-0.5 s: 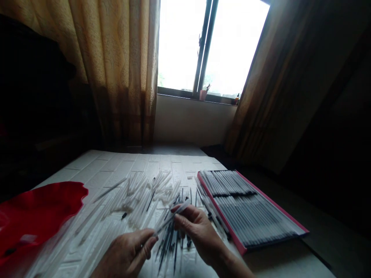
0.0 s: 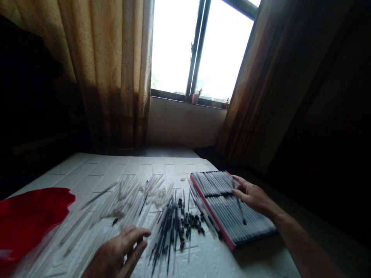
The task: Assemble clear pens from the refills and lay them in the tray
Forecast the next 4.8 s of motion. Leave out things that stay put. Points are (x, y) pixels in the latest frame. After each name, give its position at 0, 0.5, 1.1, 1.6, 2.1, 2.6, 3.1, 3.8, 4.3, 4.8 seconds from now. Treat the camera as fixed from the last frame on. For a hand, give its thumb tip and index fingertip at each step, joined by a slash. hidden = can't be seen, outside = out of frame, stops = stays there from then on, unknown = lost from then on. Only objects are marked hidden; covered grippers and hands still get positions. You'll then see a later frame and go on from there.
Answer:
clear pen: (239, 202) (235, 210) hidden hidden hidden hidden hidden hidden hidden hidden
clear pen: hidden hidden hidden hidden hidden (138, 223) (124, 226) (132, 233) stops
black ink refill: hidden hidden hidden hidden hidden hidden hidden hidden (154, 229) (158, 213)
left hand: (146, 243)/(152, 236) (147, 241)/(152, 235) (136, 226)/(138, 221) (122, 217)/(127, 214) (123, 222)/(130, 217) (137, 225)/(142, 224) (131, 218)/(134, 228) (143, 226)/(143, 237) (143, 230)/(142, 241) (138, 230)/(142, 221)
right hand: (233, 189)/(230, 176) (232, 203)/(227, 195) (227, 195)/(222, 189) (173, 188)/(169, 187) (171, 192)/(170, 187) (154, 241)/(155, 244) unknown

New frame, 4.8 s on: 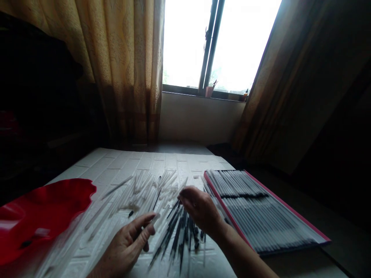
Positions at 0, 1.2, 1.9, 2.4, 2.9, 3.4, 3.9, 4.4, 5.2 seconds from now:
clear pen: (147, 225) (150, 231) (156, 245) (161, 249) (163, 251) (162, 251) (162, 251) (164, 256) (162, 253)
small black pen end plug: hidden (197, 226) (179, 231) (181, 236) (179, 241) (177, 241) (176, 242) hidden hidden
left hand: (152, 225)/(156, 216) (157, 230)/(160, 221) (164, 246)/(172, 237) (166, 253)/(176, 244) (167, 254)/(178, 246) (167, 253)/(179, 244) (166, 255)/(179, 244) (169, 256)/(180, 255) (167, 254)/(178, 248)
right hand: (181, 196)/(180, 199) (201, 227)/(196, 232) (185, 236)/(180, 230) (186, 237)/(183, 235) (180, 245)/(179, 242) (178, 244)/(177, 243) (179, 243)/(175, 245) (180, 240)/(185, 260) (182, 245)/(179, 248)

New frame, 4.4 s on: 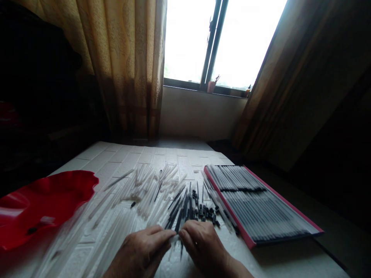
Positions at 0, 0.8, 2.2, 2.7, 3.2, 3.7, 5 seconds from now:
clear pen: (166, 242) (164, 240) (168, 240) (171, 243) (173, 218) (156, 231) (159, 228)
small black pen end plug: hidden hidden hidden hidden (197, 222) (163, 262) hidden
left hand: (171, 243)/(181, 242) (168, 241)/(179, 235) (170, 243)/(181, 236) (171, 247)/(180, 241) (157, 215)/(156, 214) (155, 207)/(158, 213) (168, 224)/(169, 234)
right hand: (181, 228)/(186, 247) (183, 233)/(180, 236) (184, 239)/(182, 240) (181, 237)/(185, 253) (198, 216)/(201, 234) (179, 242)/(186, 250) (191, 195)/(189, 190)

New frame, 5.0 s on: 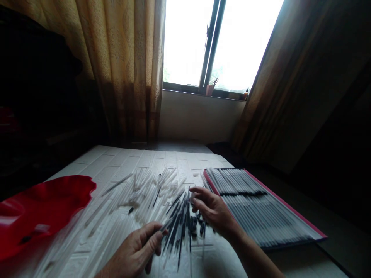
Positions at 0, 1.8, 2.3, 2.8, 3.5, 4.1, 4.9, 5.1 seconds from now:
clear pen: (157, 236) (171, 234) (202, 209) (263, 211) hidden hidden hidden hidden
clear pen cap: (192, 198) (184, 227) (219, 193) hidden hidden hidden hidden hidden
left hand: (165, 232)/(167, 242) (167, 243)/(173, 241) (165, 245)/(170, 236) (162, 241)/(169, 233) (155, 229)/(161, 223) (146, 220)/(152, 214) (145, 222)/(152, 215) (146, 225)/(154, 221)
right hand: (190, 200)/(188, 195) (181, 227)/(180, 233) (215, 199)/(209, 199) (257, 199)/(249, 189) (254, 197)/(246, 191) (182, 194)/(177, 195) (182, 191)/(181, 193) (187, 186)/(187, 189)

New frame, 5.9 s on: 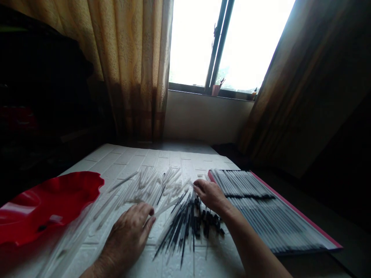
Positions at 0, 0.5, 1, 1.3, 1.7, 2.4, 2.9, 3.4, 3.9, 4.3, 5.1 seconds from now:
clear pen: (163, 208) (161, 208) (160, 207) (155, 206) (152, 203) (151, 198) (159, 197) (161, 207) (160, 203) (160, 201) (168, 218)
black ink refill: hidden hidden hidden (182, 211) (181, 198) (178, 196) (179, 190) (162, 195) hidden hidden hidden
small black pen end plug: hidden hidden hidden hidden hidden hidden hidden hidden hidden (197, 213) (185, 201)
left hand: (151, 216)/(154, 216) (153, 210)/(153, 209) (154, 209)/(152, 208) (149, 205)/(146, 202) (148, 200)/(144, 200) (144, 196)/(138, 196) (151, 203)/(146, 203) (166, 222)/(171, 219) (163, 225)/(164, 213) (164, 224)/(165, 223) (163, 230)/(171, 223)
right hand: (194, 187)/(193, 188) (196, 184)/(194, 182) (190, 197)/(186, 198) (183, 212)/(180, 213) (184, 198)/(183, 203) (188, 187)/(191, 186) (186, 185)/(188, 183) (168, 194)/(161, 188) (201, 210)/(194, 212) (204, 218)/(198, 221) (185, 203)/(185, 202)

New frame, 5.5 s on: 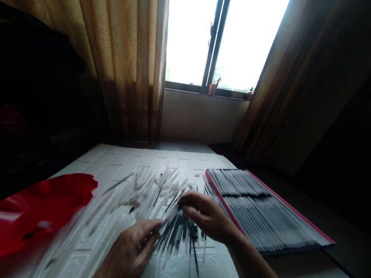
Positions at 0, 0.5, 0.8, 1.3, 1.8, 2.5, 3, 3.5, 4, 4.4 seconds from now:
clear pen: (162, 222) (162, 219) (163, 221) (161, 219) (162, 220) (161, 220) (160, 221) (161, 212) (137, 209) (131, 196)
small black pen end plug: (179, 206) (180, 208) (179, 208) (178, 209) (179, 208) hidden hidden hidden (147, 233) hidden
left hand: (156, 234)/(166, 226) (154, 228)/(164, 221) (155, 228)/(166, 223) (152, 227)/(162, 222) (154, 227)/(163, 222) (152, 228)/(162, 223) (152, 228)/(163, 224) (153, 219)/(155, 213) (141, 200)/(141, 203) (134, 197)/(134, 204)
right hand: (183, 208)/(178, 208) (181, 205)/(180, 211) (179, 203)/(190, 221) (181, 210)/(179, 212) (180, 206)/(180, 214) (180, 205)/(180, 213) (180, 207)/(182, 218) (184, 207)/(182, 211) (169, 230)/(169, 237) (195, 190)/(195, 197)

